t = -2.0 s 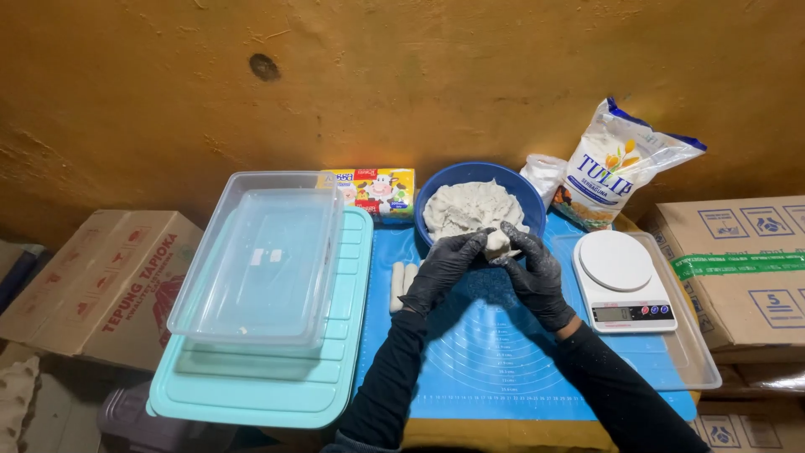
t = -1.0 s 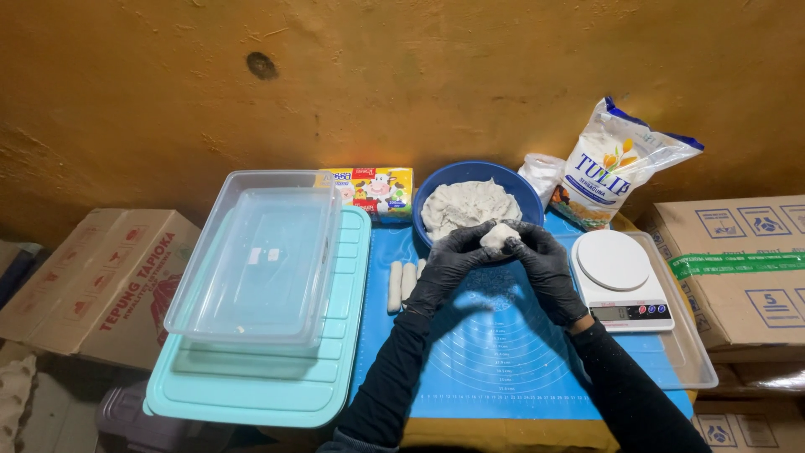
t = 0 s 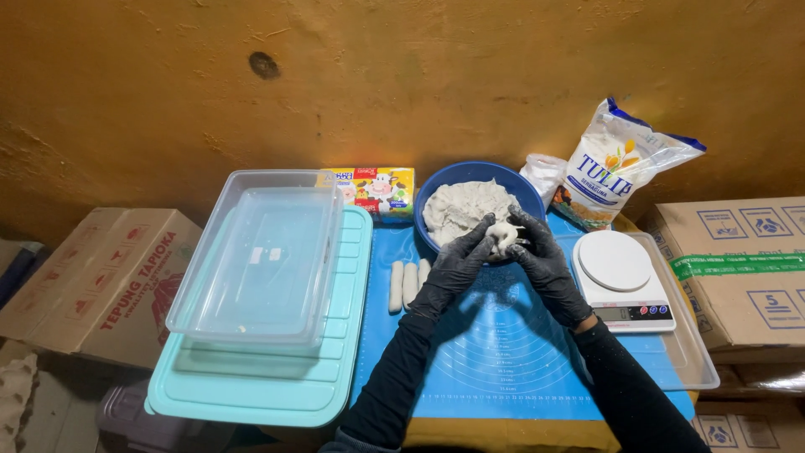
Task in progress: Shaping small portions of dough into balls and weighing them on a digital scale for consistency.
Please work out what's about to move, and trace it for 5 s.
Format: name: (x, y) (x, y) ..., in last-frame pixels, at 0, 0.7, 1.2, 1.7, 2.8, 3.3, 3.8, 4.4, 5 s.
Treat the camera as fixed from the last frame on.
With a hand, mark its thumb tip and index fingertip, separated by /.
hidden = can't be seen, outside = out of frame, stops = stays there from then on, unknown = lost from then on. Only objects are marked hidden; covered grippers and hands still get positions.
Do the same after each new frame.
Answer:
white dough portion: (502, 237) (482, 255) (454, 258) (514, 258) (467, 263) (493, 256) (509, 238) (533, 234) (621, 247)
left hand: (489, 237)/(488, 215) (476, 216)/(450, 193) (450, 230)/(441, 204) (524, 272)/(501, 224) (463, 233)/(451, 208) (493, 233)/(488, 207) (509, 235)/(506, 223) (485, 241)/(479, 213) (480, 245)/(478, 221)
right hand: (508, 246)/(517, 211) (488, 263)/(493, 242) (463, 310)/(454, 252) (545, 251)/(518, 219) (486, 303)/(484, 249) (494, 280)/(507, 229) (534, 225)/(536, 202) (526, 237)/(526, 224) (610, 247)/(629, 238)

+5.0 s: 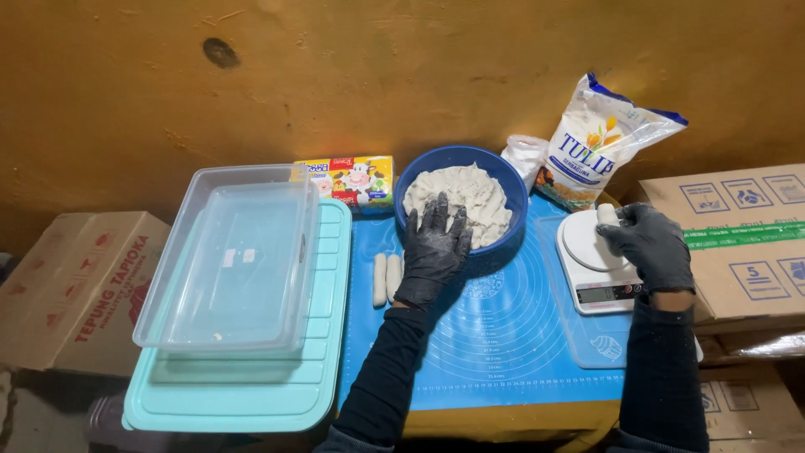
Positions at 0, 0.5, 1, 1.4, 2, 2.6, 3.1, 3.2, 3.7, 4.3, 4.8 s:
tiny pinch of dough: hidden hidden hidden hidden hidden hidden (513, 198) (553, 195) (606, 219) hidden hidden
left hand: (467, 232)/(464, 207) (468, 232)/(464, 208) (468, 230)/(464, 208) (468, 230)/(464, 208) (477, 237)/(454, 197) (476, 250)/(449, 198) (485, 258)/(446, 199) (486, 258)/(444, 201) (482, 251)/(445, 202) stops
right hand: (598, 227)/(616, 216) (604, 215)/(621, 219) (725, 183)/(702, 198) (723, 185)/(697, 189) (589, 189)/(588, 187) (458, 208)/(462, 195) (505, 202)/(509, 192) (545, 196)/(550, 188) (608, 214)/(613, 209) (607, 219)/(613, 213) (648, 189)/(653, 197)

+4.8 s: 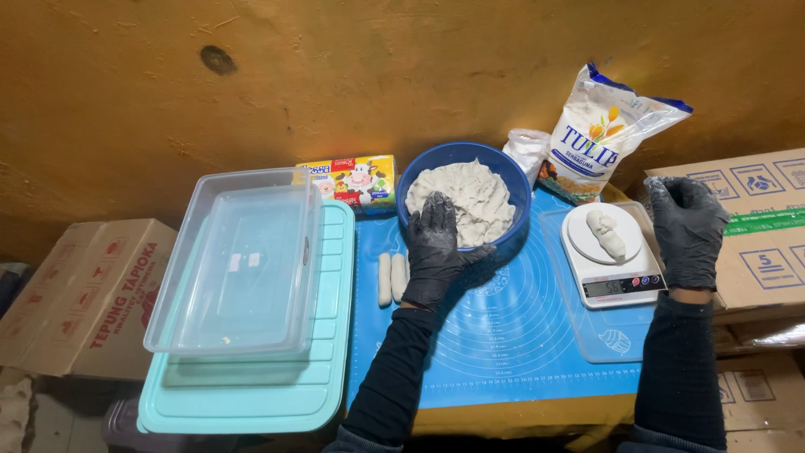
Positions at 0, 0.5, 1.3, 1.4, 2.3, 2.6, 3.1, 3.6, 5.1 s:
white dough portion: (606, 235) (606, 235) (606, 235) (606, 235) (606, 235) (606, 235) (606, 235) (606, 235) (542, 235)
right hand: (652, 180)/(657, 188) (650, 182)/(655, 189) (608, 224)/(613, 217) (607, 227)/(614, 220) (636, 217)/(613, 211) (639, 191)/(640, 168) (641, 182)/(650, 168) (535, 204)/(542, 199) (559, 198)/(517, 207)

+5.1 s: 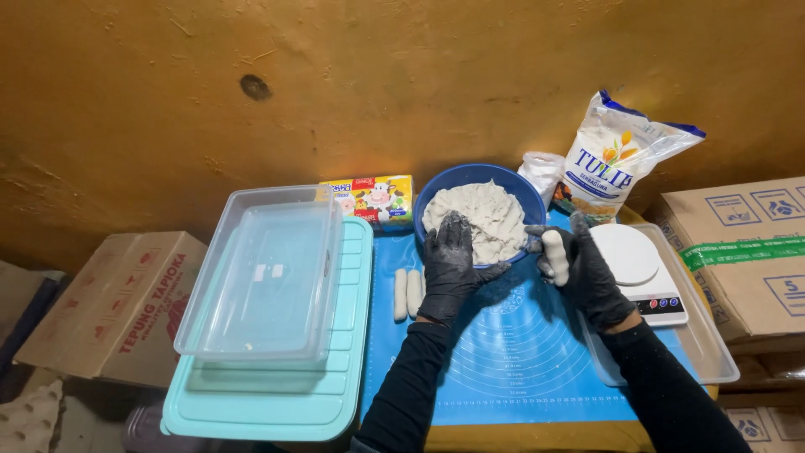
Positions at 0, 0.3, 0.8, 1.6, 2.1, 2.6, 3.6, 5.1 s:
white dough portion: (555, 255) (527, 269) (552, 231) (568, 236) (585, 251) (573, 241) (470, 240) (516, 234)
left hand: (499, 273)/(468, 221) (502, 275)/(466, 221) (498, 249)/(470, 214) (466, 229)/(455, 201) (456, 223)/(447, 201) (470, 230)/(459, 204) (468, 206)/(466, 173) (517, 242)/(507, 194)
right hand: (572, 220)/(530, 228) (527, 246)/(525, 271) (551, 229)/(566, 204) (582, 226)/(576, 200) (608, 215)/(577, 242) (591, 213)/(567, 201) (477, 258)/(476, 202) (550, 200)/(541, 171)

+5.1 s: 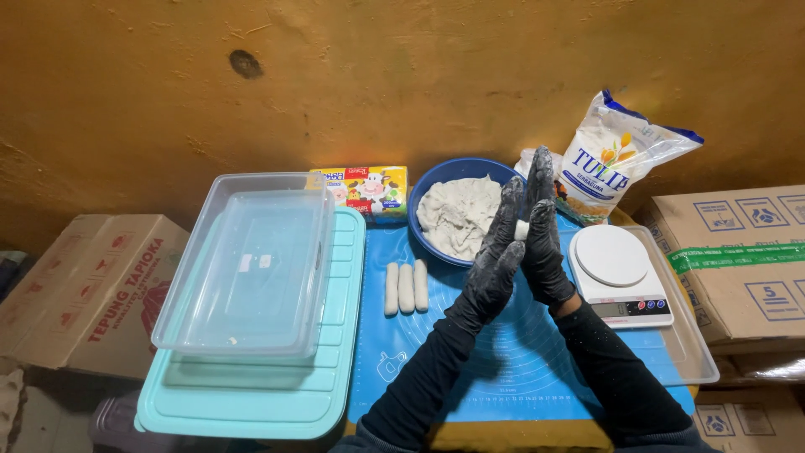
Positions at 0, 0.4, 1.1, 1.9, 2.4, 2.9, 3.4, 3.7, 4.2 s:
white dough portion: (521, 232) (463, 248) (508, 239) (455, 247) (524, 234) (488, 237) (486, 245) (526, 237) (485, 242)
left hand: (520, 240)/(511, 190) (483, 209)/(465, 178) (475, 223)/(485, 191) (454, 203)/(445, 170) (527, 232)/(516, 206) (488, 227)/(479, 189) (489, 220)/(480, 182) (528, 244)/(521, 203) (482, 221)/(468, 177)
right hand: (548, 198)/(543, 168) (453, 254)/(467, 230) (514, 207)/(530, 177) (452, 270)/(464, 216) (529, 191)/(548, 159) (497, 238)/(503, 202) (483, 243)/(497, 190) (528, 205)/(541, 177) (502, 237)/(508, 210)

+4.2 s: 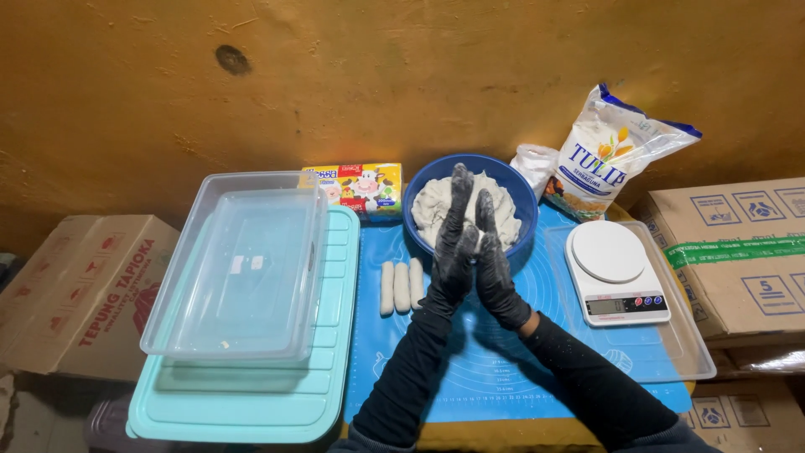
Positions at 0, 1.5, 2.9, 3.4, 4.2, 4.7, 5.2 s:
white dough portion: (478, 242) hidden (479, 237) (489, 235) (493, 237) (482, 237) (512, 225)
left hand: (474, 222)/(460, 176) (498, 222)/(500, 191) (468, 213)/(466, 178) (481, 220)/(477, 182) (494, 224)/(511, 192) (492, 225)/(478, 181) (511, 223)/(506, 185)
right hand: (496, 235)/(501, 208) (500, 227)/(516, 191) (487, 217)/(487, 190) (485, 239)/(498, 199) (495, 247)/(506, 206) (475, 252)/(486, 227) (507, 207)/(530, 192)

